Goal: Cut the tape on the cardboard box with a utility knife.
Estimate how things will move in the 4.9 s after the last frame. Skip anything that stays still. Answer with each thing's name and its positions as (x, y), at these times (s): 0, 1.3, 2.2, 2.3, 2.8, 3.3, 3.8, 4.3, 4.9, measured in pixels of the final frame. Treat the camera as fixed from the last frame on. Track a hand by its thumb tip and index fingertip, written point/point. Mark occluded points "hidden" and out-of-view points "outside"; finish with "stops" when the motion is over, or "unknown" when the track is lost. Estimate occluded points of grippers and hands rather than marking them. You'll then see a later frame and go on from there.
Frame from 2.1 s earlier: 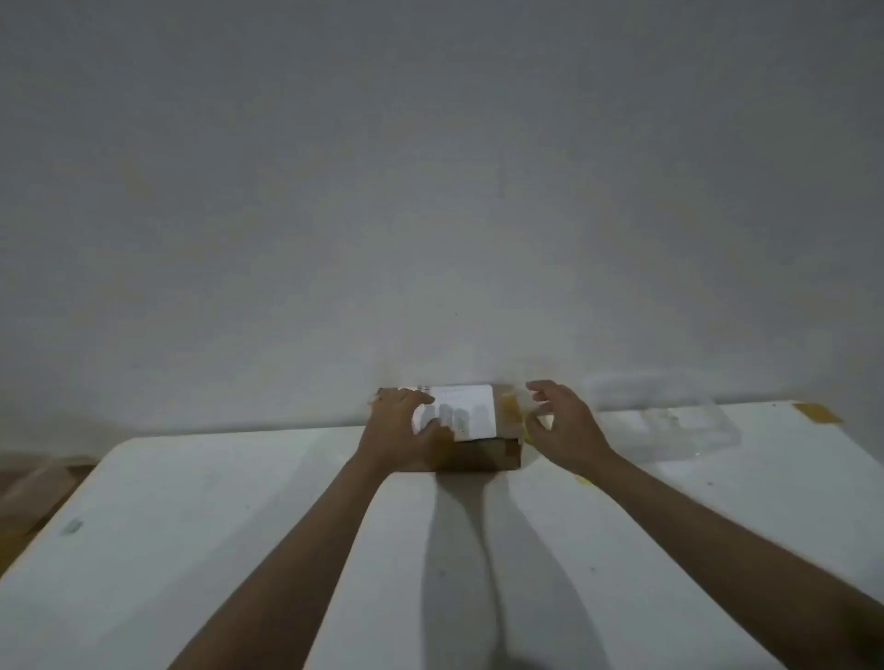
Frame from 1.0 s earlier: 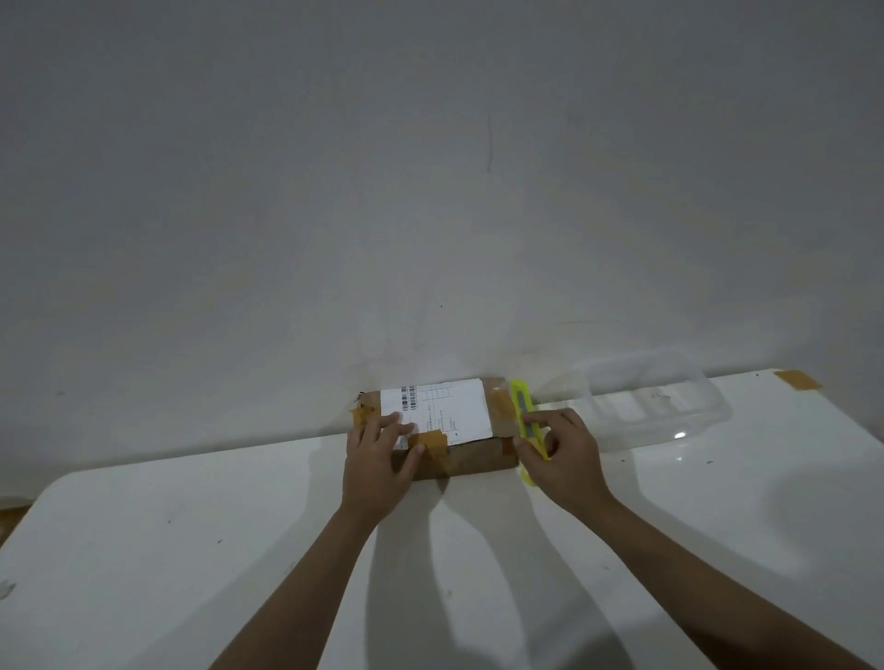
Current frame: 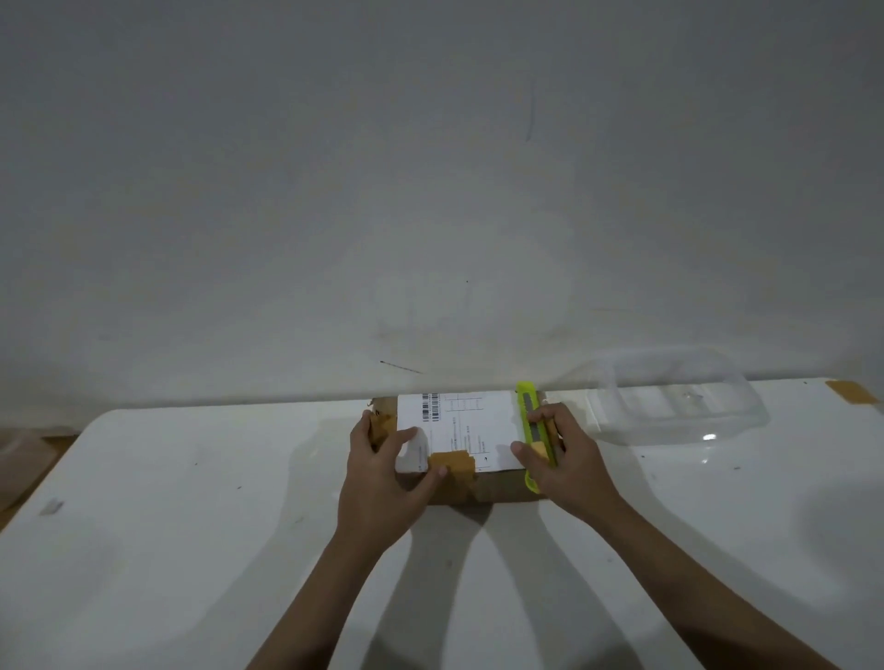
brown cardboard box with white label: (459, 448) (463, 498) (464, 499) (464, 499) (464, 499) (462, 499) (463, 498) (462, 498) (453, 500)
yellow-green utility knife: (535, 437) (608, 496) (609, 497) (609, 497) (617, 514) (618, 528) (624, 551) (629, 542) (607, 538)
left hand: (439, 468)/(412, 425) (541, 495)/(521, 437) (541, 495)/(520, 437) (540, 494)/(520, 437) (540, 493)/(520, 436) (540, 493)/(519, 437) (538, 493)/(520, 437) (551, 531)/(533, 441) (529, 469)/(502, 420)
right hand: (515, 444)/(530, 427) (614, 501)/(602, 485) (617, 499)/(606, 487) (615, 500)/(606, 489) (622, 518)/(615, 508) (628, 530)/(620, 522) (635, 548)/(625, 540) (647, 545)/(636, 537) (622, 545)/(611, 530)

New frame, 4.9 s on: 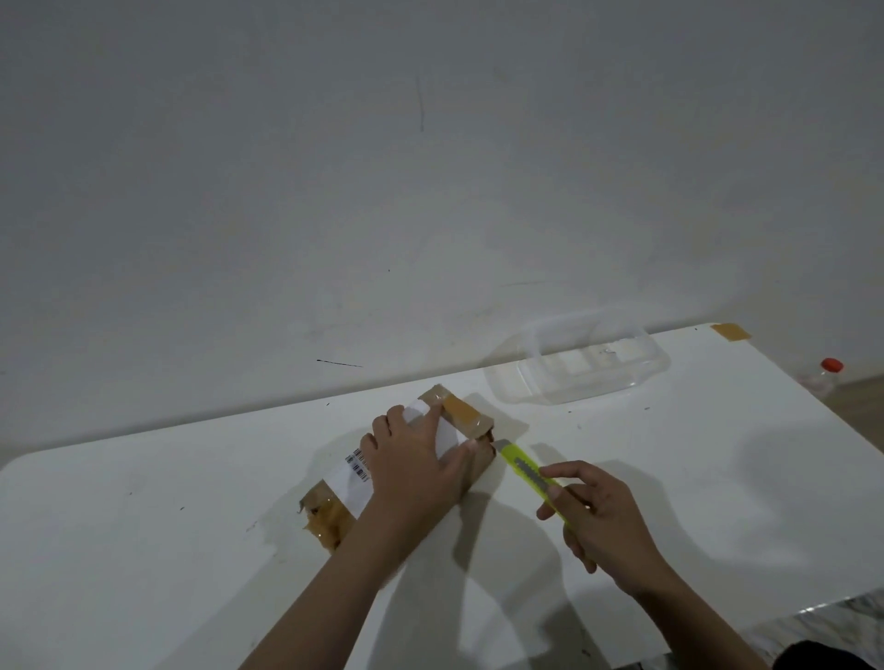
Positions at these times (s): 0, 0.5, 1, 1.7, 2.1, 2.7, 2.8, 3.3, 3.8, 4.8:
brown cardboard box with white label: (399, 475) (423, 495) (427, 481) (429, 480) (428, 480) (428, 480) (428, 479) (428, 479) (426, 474) (446, 460)
yellow-green utility knife: (537, 481) (505, 455) (507, 457) (503, 478) (510, 491) (518, 503) (518, 506) (520, 529) (537, 510) (573, 492)
left hand: (465, 434)/(438, 395) (449, 504)/(426, 426) (455, 493)/(430, 428) (456, 493)/(448, 442) (456, 494)/(448, 441) (457, 494)/(447, 443) (456, 494)/(446, 443) (457, 494)/(448, 444) (463, 483)/(445, 437) (528, 483)/(470, 462)
right hand: (550, 484)/(539, 473) (512, 457)/(505, 449) (516, 457)/(508, 448) (510, 476)/(503, 470) (515, 488)/(505, 482) (520, 494)/(514, 488) (519, 497)/(513, 491) (517, 513)/(509, 508) (546, 504)/(538, 500) (584, 496)/(574, 486)

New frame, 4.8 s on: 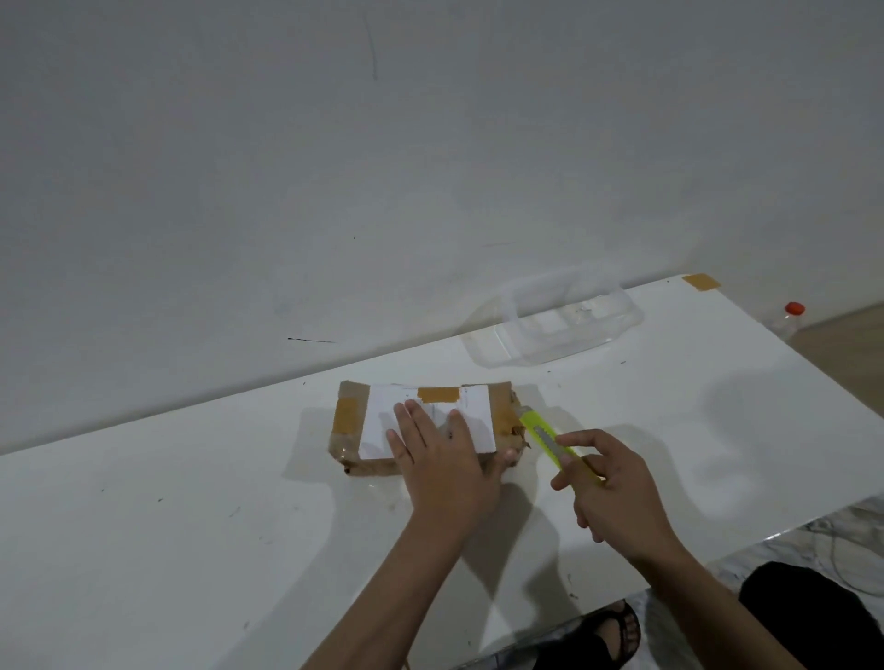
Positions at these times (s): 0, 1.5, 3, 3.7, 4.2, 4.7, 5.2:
yellow-green utility knife: (555, 448) (542, 406) (536, 407) (552, 415) (533, 406) (544, 411) (550, 411)
left hand: (511, 443)/(453, 428) (498, 455)/(476, 395) (496, 451)/(493, 404) (499, 452)/(490, 405) (496, 449)/(490, 403) stops
right hand: (566, 451)/(556, 442) (546, 412)/(539, 404) (541, 418)/(531, 401) (560, 417)/(546, 408) (545, 410)/(531, 397) (544, 412)/(538, 403) (558, 411)/(548, 405)

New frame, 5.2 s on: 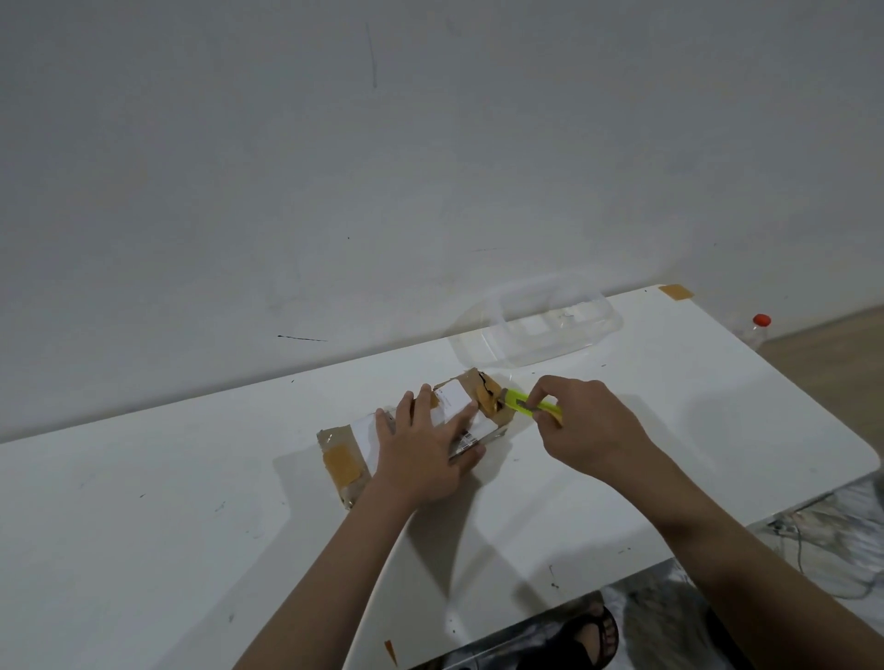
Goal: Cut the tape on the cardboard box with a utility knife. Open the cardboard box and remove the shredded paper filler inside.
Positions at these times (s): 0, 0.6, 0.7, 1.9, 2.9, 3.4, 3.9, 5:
brown cardboard box with white label: (416, 438) (416, 438) (417, 438) (365, 406) (347, 397) (372, 422) (372, 434) (384, 439)
yellow-green utility knife: (535, 406) (524, 394) (525, 398) (496, 373) (476, 364) stops
left hand: (479, 441)/(473, 400) (480, 441)/(475, 397) (480, 440)/(474, 397) (391, 426)/(418, 387) (408, 402)/(357, 381) (400, 467)/(379, 404) (336, 483)/(360, 418) (364, 486)/(280, 427)
right hand: (541, 407)/(533, 401) (530, 391)/(517, 387) (531, 395)/(519, 396) (516, 391)/(501, 381) (477, 385)/(479, 376) (423, 370)/(415, 347) (392, 398)/(383, 355) (432, 440)/(440, 388)

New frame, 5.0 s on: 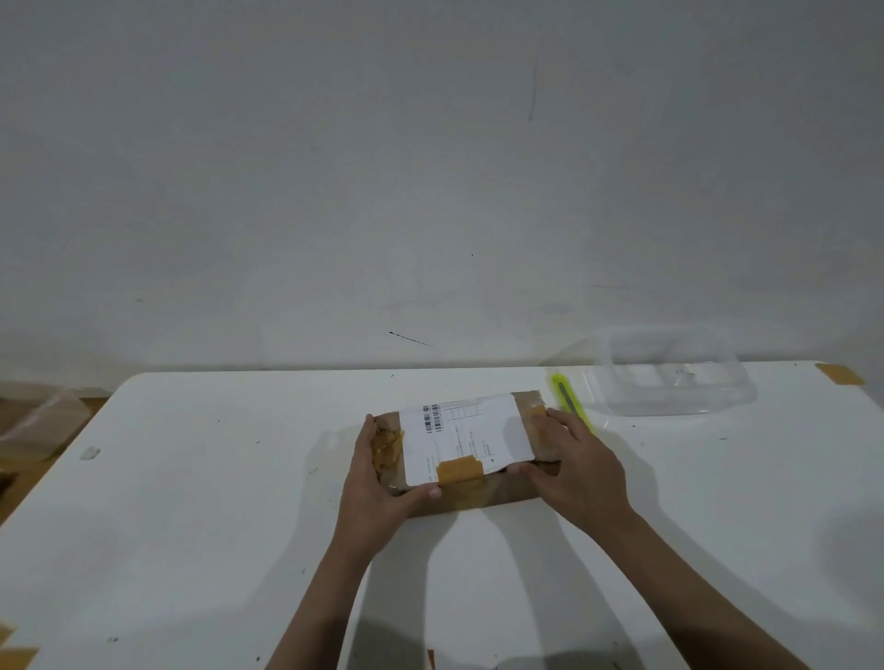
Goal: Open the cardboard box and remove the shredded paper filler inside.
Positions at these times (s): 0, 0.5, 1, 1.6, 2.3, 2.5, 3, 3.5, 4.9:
left hand: (438, 492)/(377, 415) (435, 483)/(376, 428) (438, 479)/(392, 411) (436, 463)/(392, 382) (446, 478)/(394, 391) (448, 439)/(424, 413) (449, 443)/(423, 420) (453, 448)/(435, 419) (460, 503)/(448, 426)
right hand: (512, 467)/(531, 417) (513, 431)/(568, 387) (519, 416)/(553, 383) (511, 439)/(530, 381) (486, 427)/(497, 412) (484, 435)/(499, 419) (468, 459)/(489, 421) (460, 468)/(477, 423) (468, 486)/(463, 435)

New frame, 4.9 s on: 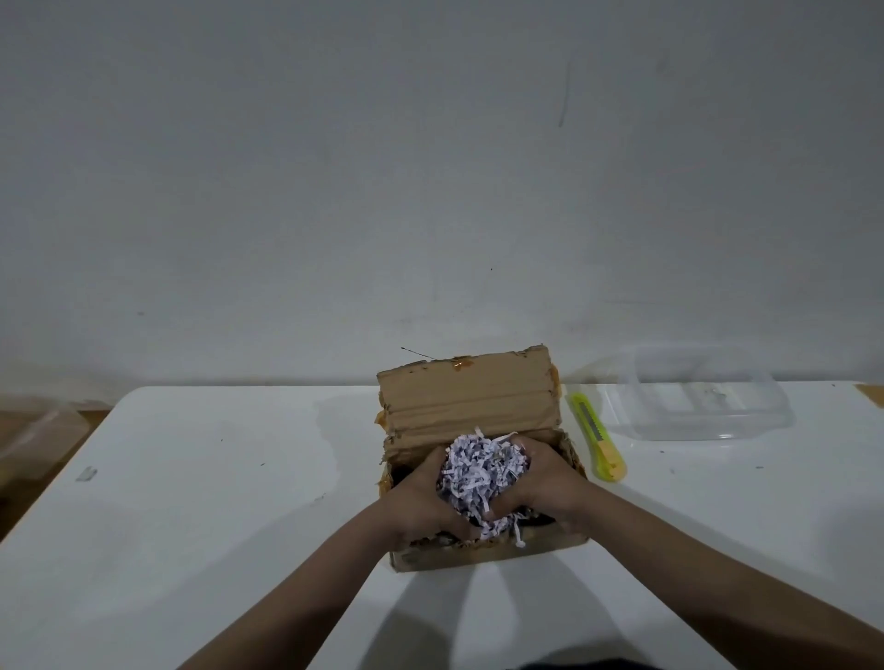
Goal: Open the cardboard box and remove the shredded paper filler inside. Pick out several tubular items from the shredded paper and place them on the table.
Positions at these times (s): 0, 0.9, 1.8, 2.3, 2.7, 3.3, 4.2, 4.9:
bunch of shredded paper: (483, 481) (538, 404) (809, 528) (803, 534) (792, 537) stops
left hand: (479, 540)/(464, 452) (535, 450)/(523, 364) (830, 584)/(805, 489) (829, 559)/(792, 469) (750, 494)/(745, 450) (483, 472)/(462, 443) (454, 569)/(394, 492) (461, 558)/(368, 453)
right hand: (488, 522)/(482, 464) (537, 454)/(539, 385) (863, 586)/(822, 510) (871, 557)/(830, 471) outside/(834, 444) (582, 467)/(566, 442) (537, 515)/(550, 472) (520, 511)/(582, 413)

